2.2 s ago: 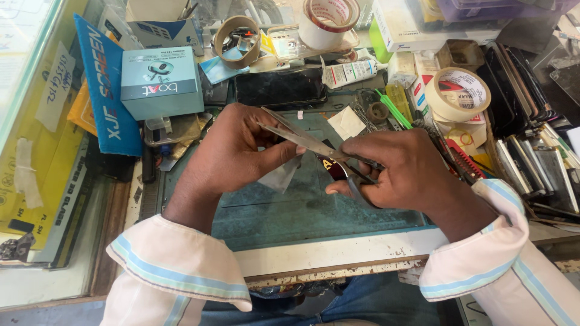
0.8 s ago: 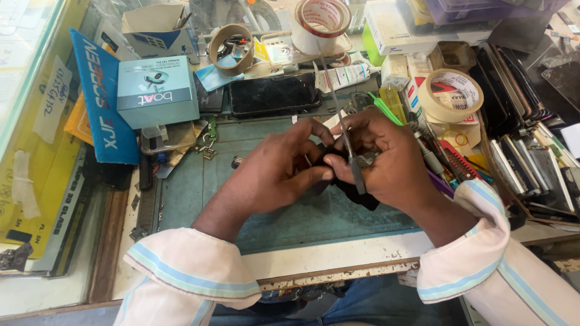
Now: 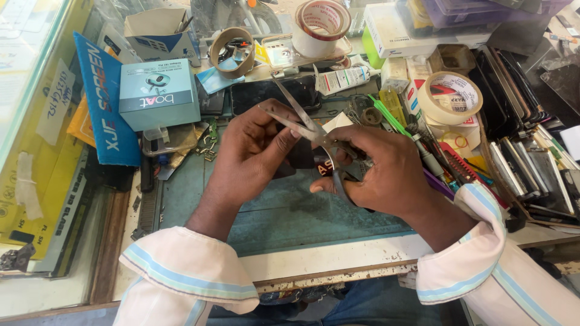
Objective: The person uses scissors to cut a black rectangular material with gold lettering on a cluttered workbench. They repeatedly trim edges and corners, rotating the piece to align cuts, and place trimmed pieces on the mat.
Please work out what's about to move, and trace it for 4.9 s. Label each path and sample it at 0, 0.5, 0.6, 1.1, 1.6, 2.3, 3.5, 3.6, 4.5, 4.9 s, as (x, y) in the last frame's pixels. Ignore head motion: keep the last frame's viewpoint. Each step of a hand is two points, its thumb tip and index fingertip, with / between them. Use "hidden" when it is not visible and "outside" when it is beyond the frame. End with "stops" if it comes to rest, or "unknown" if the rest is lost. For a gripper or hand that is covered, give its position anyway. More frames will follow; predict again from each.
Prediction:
metal scissors with dark handles: (322, 139) (322, 143) (321, 146) (318, 151) (320, 153) (316, 161) (343, 122) (342, 124) (322, 135) (322, 142)
black piece with gold 'GL 5G' lettering: (299, 149) (302, 154) (301, 157) (294, 168) (300, 168) (285, 178) (272, 136) (274, 131) (291, 144) (302, 154)
left hand: (298, 131)/(300, 125) (299, 139)/(302, 134) (300, 140)/(303, 135) (298, 147)/(302, 141) (295, 152)/(299, 148) (290, 160)/(293, 155) (282, 134)/(281, 93) (284, 130)/(281, 96) (299, 132)/(297, 123) (301, 140)/(304, 131)
right hand: (313, 191)/(331, 137) (310, 196)/(331, 142) (311, 198)/(331, 147) (314, 201)/(332, 156) (313, 211)/(330, 155) (318, 214)/(332, 168) (327, 166)/(353, 133) (326, 168)/(351, 133) (316, 189)/(334, 140) (313, 197)/(331, 141)

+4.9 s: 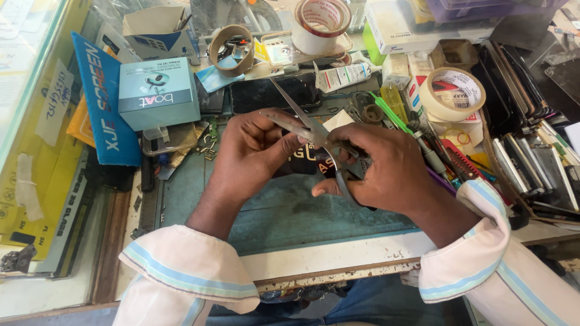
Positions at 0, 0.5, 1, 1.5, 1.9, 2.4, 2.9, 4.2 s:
metal scissors with dark handles: (322, 139) (322, 145) (321, 153) (321, 154) (330, 136) (330, 131) (333, 123) (365, 127)
black piece with gold 'GL 5G' lettering: (302, 152) (301, 163) (288, 177) (265, 182) (276, 157) (256, 166) (240, 144) (246, 172)
black piece with gold 'AS' lettering: (326, 166) (326, 166) (326, 166) (326, 166) (326, 166) (326, 166) (326, 166) (328, 178)
left hand: (301, 137)/(304, 129) (300, 148)/(306, 139) (297, 154)/(305, 144) (295, 156)/(299, 145) (294, 134)/(300, 127) (290, 135)/(290, 127) (270, 133)/(275, 122) (322, 183)/(336, 169)
right hand: (313, 196)/(331, 138) (314, 205)/(330, 148) (319, 208)/(333, 158) (320, 205)/(335, 154) (323, 194)/(334, 144) (320, 179)/(336, 134) (319, 170)/(341, 130) (336, 149)/(355, 117)

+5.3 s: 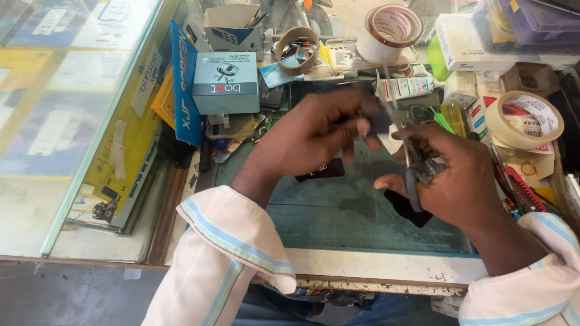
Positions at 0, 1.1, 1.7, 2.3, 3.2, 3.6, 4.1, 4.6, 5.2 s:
metal scissors with dark handles: (404, 140) (413, 144) (398, 135) (396, 139) (386, 150) (389, 160) (386, 167) (406, 137) (405, 134)
black piece with gold 'AS' lettering: (375, 121) (372, 136) (376, 142) (389, 156) (366, 168) (349, 174) (340, 178) (354, 150) (344, 108)
left hand: (369, 132)/(382, 124) (370, 145)/(381, 131) (378, 125)/(386, 113) (379, 138)/(384, 134) (372, 147)/(376, 145) (358, 154)/(362, 151) (347, 163)/(353, 159) (359, 143)/(355, 135) (362, 118)/(359, 109)
right hand: (379, 184)/(404, 139) (380, 180)/(402, 133) (377, 179)/(403, 140) (377, 191)/(411, 138) (375, 203)/(405, 161) (377, 205)/(406, 163) (379, 212)/(401, 167) (387, 183)/(418, 147) (384, 187)/(406, 147)

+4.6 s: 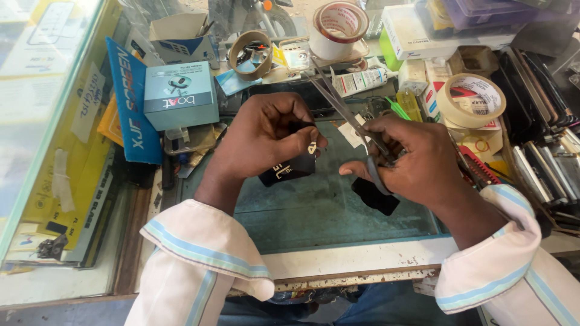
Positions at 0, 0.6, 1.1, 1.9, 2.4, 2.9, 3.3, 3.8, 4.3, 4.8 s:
metal scissors with dark handles: (356, 126) (355, 123) (351, 125) (346, 129) (343, 129) (347, 127) (348, 130) (349, 133) (350, 128) (347, 131)
black piece with gold 'AS' lettering: (304, 145) (292, 105) (308, 120) (294, 99) (295, 110) (303, 118) (308, 123) (306, 125) (307, 125) (303, 124)
left hand: (311, 137)/(307, 130) (313, 113)/(309, 103) (322, 132)/(321, 112) (320, 116)/(310, 96) (324, 120)/(324, 116) (333, 130)/(334, 120) (336, 134)/(335, 125) (334, 137)/(332, 129) (337, 134)/(337, 129) (332, 128)/(334, 124)
right hand: (345, 173)/(369, 134) (343, 177)/(359, 136) (339, 173)/(356, 137) (336, 174)/(353, 143) (333, 189)/(351, 135) (334, 184)/(352, 129) (334, 186)/(353, 131) (333, 188)/(358, 139) (335, 183)/(361, 133) (334, 184)/(360, 134)

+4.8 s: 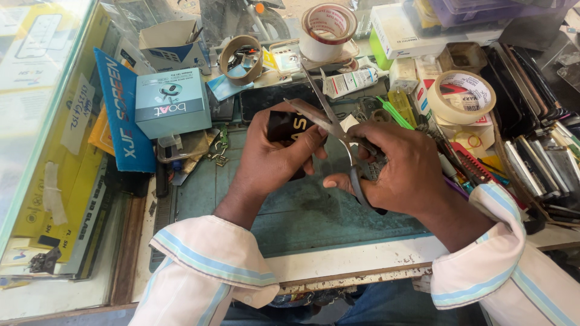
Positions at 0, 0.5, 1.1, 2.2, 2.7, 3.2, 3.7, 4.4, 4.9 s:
metal scissors with dark handles: (337, 131) (336, 131) (333, 137) (332, 144) (332, 148) (353, 141) (325, 135) (333, 121) (328, 122)
black piece with gold 'AS' lettering: (293, 126) (293, 129) (290, 130) (286, 135) (280, 135) (290, 136) (307, 129) (290, 138) (289, 117)
left hand: (322, 130)/(324, 126) (325, 131)/(325, 131) (321, 139)/(321, 139) (318, 146)/(318, 144) (313, 150)/(312, 145) (307, 121)/(317, 132) (329, 131)/(329, 133) (295, 107)/(299, 115) (288, 101)/(302, 108)
right hand: (327, 185)/(350, 134) (326, 189)/(345, 146) (325, 203)/(340, 145) (332, 208)/(352, 159) (333, 206)/(348, 158) (337, 188)/(359, 135) (326, 192)/(349, 146) (336, 167)/(339, 124) (333, 168)/(337, 127)

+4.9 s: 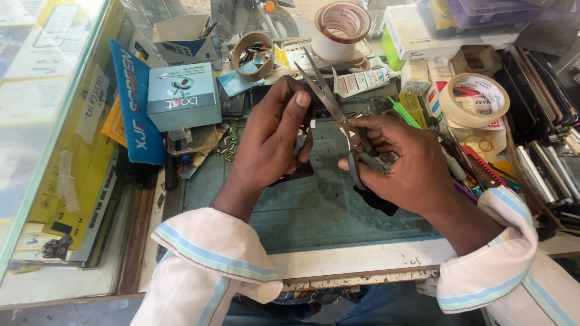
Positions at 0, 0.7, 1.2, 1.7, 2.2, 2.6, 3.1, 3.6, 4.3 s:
metal scissors with dark handles: (341, 120) (339, 123) (337, 123) (339, 127) (340, 129) (338, 134) (348, 149) (364, 114) (360, 118)
black piece with gold 'AS' lettering: (303, 113) (312, 130) (313, 135) (320, 138) (318, 142) (314, 149) (302, 159) (305, 120) (297, 120)
left hand: (303, 96)/(315, 104) (315, 109)/(324, 101) (320, 112)/(329, 106) (323, 118)/(326, 120) (323, 122)/(328, 121) (322, 130)/(327, 127) (317, 138)/(318, 134) (318, 124)/(320, 90) (291, 102)/(323, 82)
right hand: (344, 166)/(350, 124) (340, 177)/(351, 129) (340, 175)/(355, 127) (339, 179)/(354, 129) (342, 181)/(354, 130) (345, 189)/(359, 140) (351, 195)/(362, 147) (358, 163)/(375, 124) (352, 162)/(370, 127)

